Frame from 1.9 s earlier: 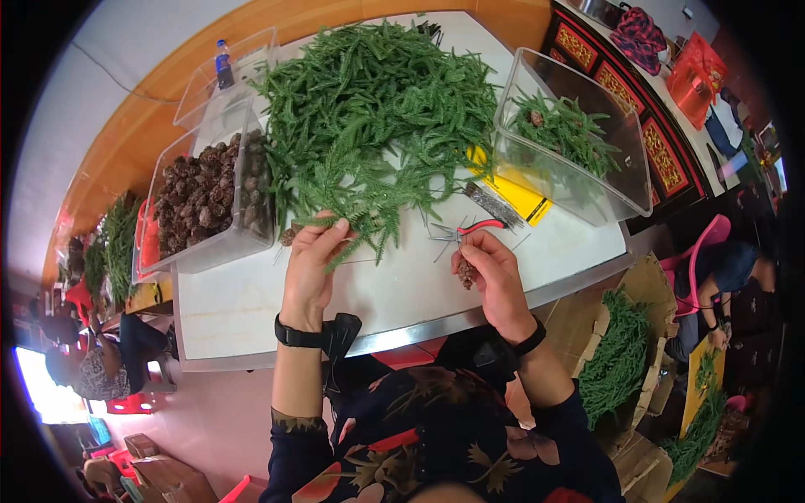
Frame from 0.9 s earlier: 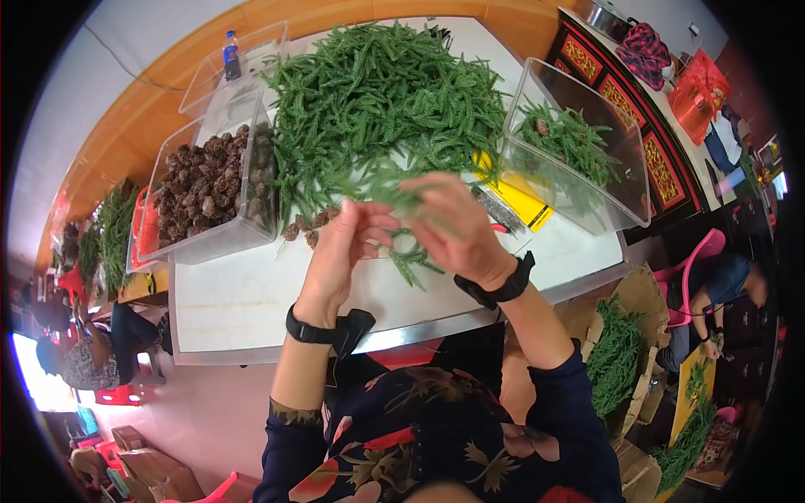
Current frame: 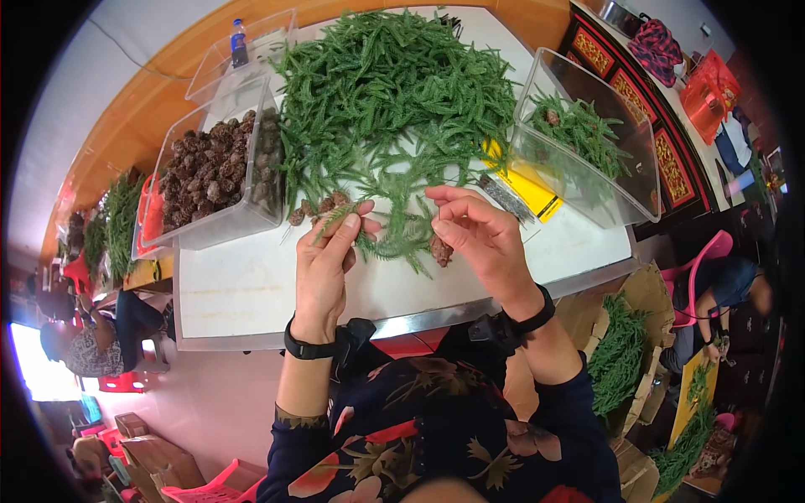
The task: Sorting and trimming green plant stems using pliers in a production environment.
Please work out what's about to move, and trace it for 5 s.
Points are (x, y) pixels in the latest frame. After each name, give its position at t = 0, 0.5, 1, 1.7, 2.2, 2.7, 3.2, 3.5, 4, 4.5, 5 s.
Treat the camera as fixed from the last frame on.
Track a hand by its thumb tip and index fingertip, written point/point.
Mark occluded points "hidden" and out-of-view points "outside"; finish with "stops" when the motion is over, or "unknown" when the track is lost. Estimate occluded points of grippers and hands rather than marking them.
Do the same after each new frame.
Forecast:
green pine sprig: (375, 234) (374, 243) (373, 240) (375, 239) (383, 239) (399, 248) (399, 252) (398, 255) (388, 247) (391, 245) (391, 253)
small brown pine cone: (441, 249) (425, 267) (440, 265) (418, 277) (423, 260) hidden hidden hidden (396, 270) (401, 264) (394, 274)
left hand: (352, 220)/(362, 215) (361, 230)/(362, 218) (341, 228)/(341, 217) (342, 237)/(339, 227) (346, 251)/(327, 223) (381, 256)/(379, 242) (383, 257)/(387, 244) (388, 258)/(392, 247) (378, 261)/(381, 249) (386, 262)/(385, 254) (385, 265)/(381, 262)
right hand: (440, 228)/(437, 227) (420, 251)/(419, 251) (445, 242)/(434, 245) (423, 254)/(414, 256) (420, 250)/(422, 247) (418, 258)/(423, 252) (419, 259)/(424, 254) (418, 256)/(421, 252) (416, 279)/(418, 261) stops

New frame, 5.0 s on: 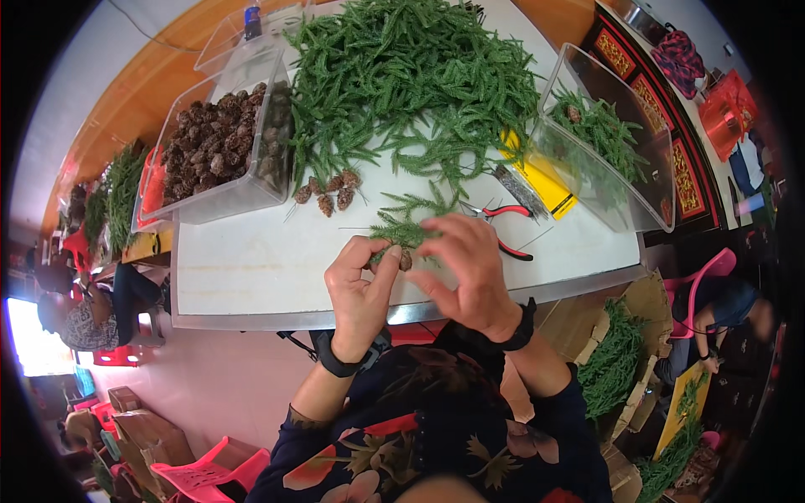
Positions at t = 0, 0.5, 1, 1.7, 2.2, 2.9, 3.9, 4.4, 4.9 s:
green pine sprig: (401, 238) (410, 243) (414, 258) (419, 268) (417, 270) (420, 264) (444, 293) (437, 275) (441, 290)
small brown pine cone: (402, 260) (415, 269) (416, 279) hidden hidden hidden (422, 306) stops
left hand: (393, 250)/(390, 247) (409, 261)/(408, 255) (413, 269)/(414, 264) (420, 277)/(416, 269) (418, 276)/(416, 268) (418, 273)/(418, 264) (430, 290)/(432, 289) (432, 273)/(432, 264) (435, 289)/(436, 282)
right hand: (423, 270)/(428, 244) (420, 250)/(412, 227) (429, 246)/(426, 242) (429, 269)/(434, 264) (425, 269)/(432, 263) (435, 266)/(442, 264) (445, 280)/(442, 270) (454, 267)/(457, 259) (456, 275)/(450, 266)

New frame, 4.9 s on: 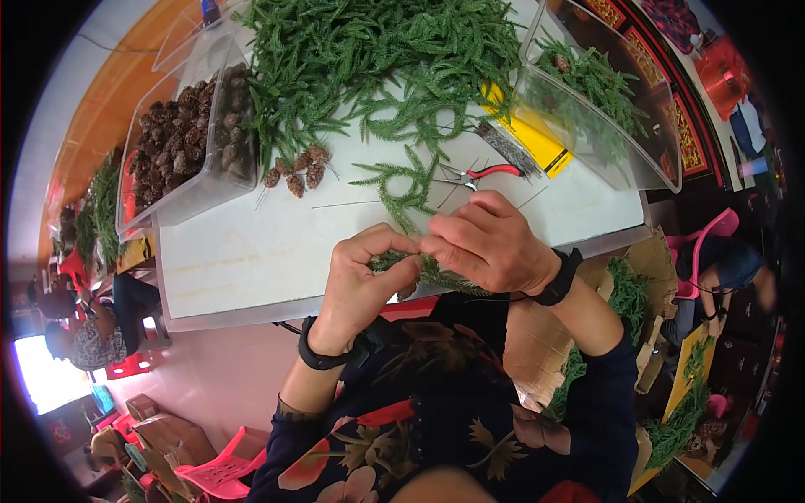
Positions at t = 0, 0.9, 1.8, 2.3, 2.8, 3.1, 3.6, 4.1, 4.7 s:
green pine sprig: (425, 268) (424, 279) (397, 250) (389, 253) (380, 246) (382, 247) (386, 253) (392, 263) (384, 258)
small brown pine cone: (406, 289) (400, 294) hidden hidden hidden hidden (368, 272) (373, 282) hidden
red-handled pliers: (483, 180) (483, 180) (483, 180) (477, 187) (461, 215) (405, 247) (417, 245) (413, 251) (404, 254)
left hand: (419, 266)/(419, 259) (412, 262)/(416, 267) (389, 250)/(385, 242) (379, 248)/(372, 245) (367, 235)/(364, 237) (371, 236)/(369, 238) (373, 236)/(374, 233) (375, 250)/(378, 244) (378, 239)/(375, 238)
right hand: (440, 250)/(431, 240) (452, 259)/(443, 254) (494, 236)/(495, 198) (500, 212)/(493, 169) (477, 226)/(476, 205) (447, 257)/(434, 226) (460, 255)/(437, 225) (451, 254)/(428, 225) (432, 267)/(437, 244)

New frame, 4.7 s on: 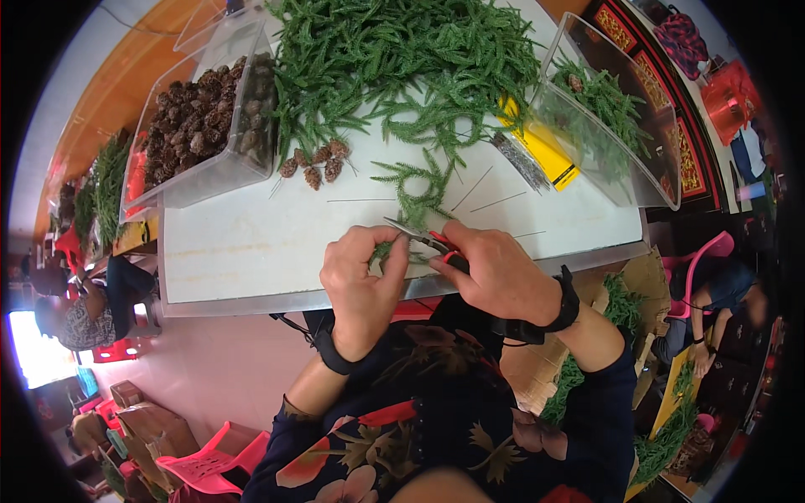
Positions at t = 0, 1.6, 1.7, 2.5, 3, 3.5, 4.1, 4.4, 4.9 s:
green pine sprig: (400, 254) (407, 247) (406, 247) (405, 249) (407, 249) (423, 265) (404, 246) (401, 250) (412, 261)
red-handled pliers: (435, 244) (449, 244) (449, 244) (449, 247) (449, 245) (454, 229) (454, 230) (449, 241) (457, 257)
left hand: (395, 235)/(392, 234) (398, 239)/(396, 229) (397, 239)/(395, 228) (396, 239)/(396, 224) (396, 238)/(397, 223) (401, 239)/(409, 235) (392, 239)/(391, 226) (395, 244)/(394, 230) (404, 250)/(406, 241)
right hand: (444, 267)/(450, 245) (448, 265)/(460, 245) (449, 265)/(460, 246) (447, 271)/(461, 250) (448, 270)/(460, 248) (490, 227)/(492, 217) (472, 256)/(474, 228) (461, 268)/(460, 241) (466, 285)/(453, 253)

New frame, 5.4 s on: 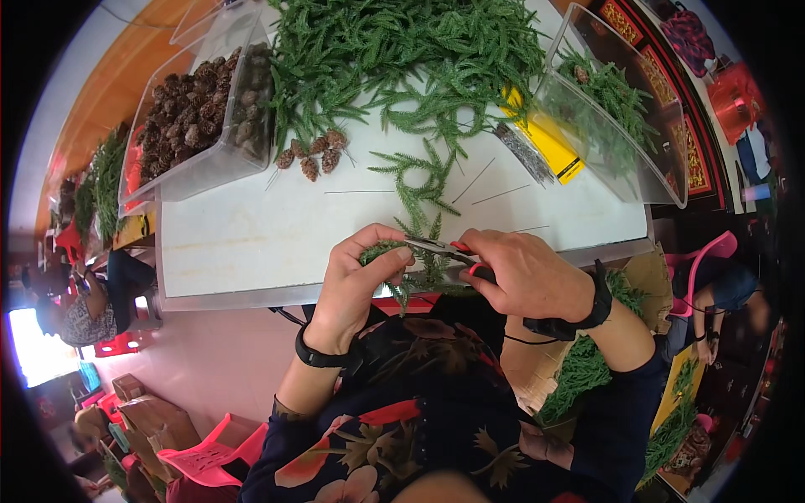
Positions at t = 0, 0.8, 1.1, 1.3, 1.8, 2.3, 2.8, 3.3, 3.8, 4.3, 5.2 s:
green pine sprig: (414, 268) (416, 278) (415, 274) (419, 279) (416, 279) (382, 286) (341, 253) (340, 243) (343, 230) (343, 224) (361, 238)
red-handled pliers: (458, 255) (460, 256) (456, 258) (450, 259) (440, 256) (426, 261) (398, 263) (386, 256) (390, 246) (396, 245) (416, 241)
left hand: (403, 251)/(405, 242) (401, 251)/(407, 244) (401, 254)/(408, 243) (395, 260)/(405, 248) (393, 254)/(399, 244) (363, 264)/(364, 256) (345, 257)/(333, 251) (344, 243)/(332, 240) (348, 236)/(336, 233) (348, 231)/(341, 229) (354, 231)/(356, 220)
right hand: (470, 280)/(473, 254) (473, 281)/(480, 256) (471, 284)/(474, 256) (471, 283)/(467, 252) (462, 282)/(459, 254) (442, 283)/(437, 242) (406, 291)/(404, 245) (386, 284)/(386, 259) (384, 273)/(387, 265) (392, 272)/(396, 266) (410, 268)/(414, 253)

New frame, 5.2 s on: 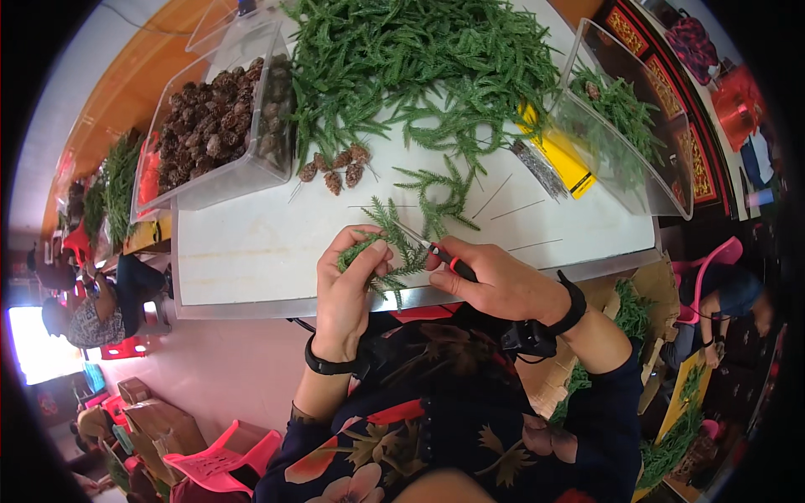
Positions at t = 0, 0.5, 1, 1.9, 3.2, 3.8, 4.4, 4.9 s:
green pine sprig: (387, 251) (404, 255) (413, 250) (425, 246) (441, 272) (648, 113) (628, 113) (628, 113)
red-handled pliers: (441, 255) (448, 247) (453, 255) (498, 199) (554, 204) stops
curled green pine sprig: (441, 194) (441, 194) (441, 194) (441, 194) (441, 194) (441, 194) (441, 194) (425, 184)
left hand: (381, 245)/(382, 234) (394, 245)/(396, 236) (409, 245)/(401, 243) (406, 241)/(407, 232) (429, 272)/(435, 259) (399, 249)/(399, 224) (336, 215)/(326, 201) (354, 176)/(352, 153)
right hand: (434, 280)/(437, 266) (454, 267)/(459, 237) (455, 275)/(462, 244) (493, 219)/(504, 187) (458, 250)/(453, 242) (695, 133)/(692, 129) (464, 200)/(470, 194) (421, 177)/(435, 165)

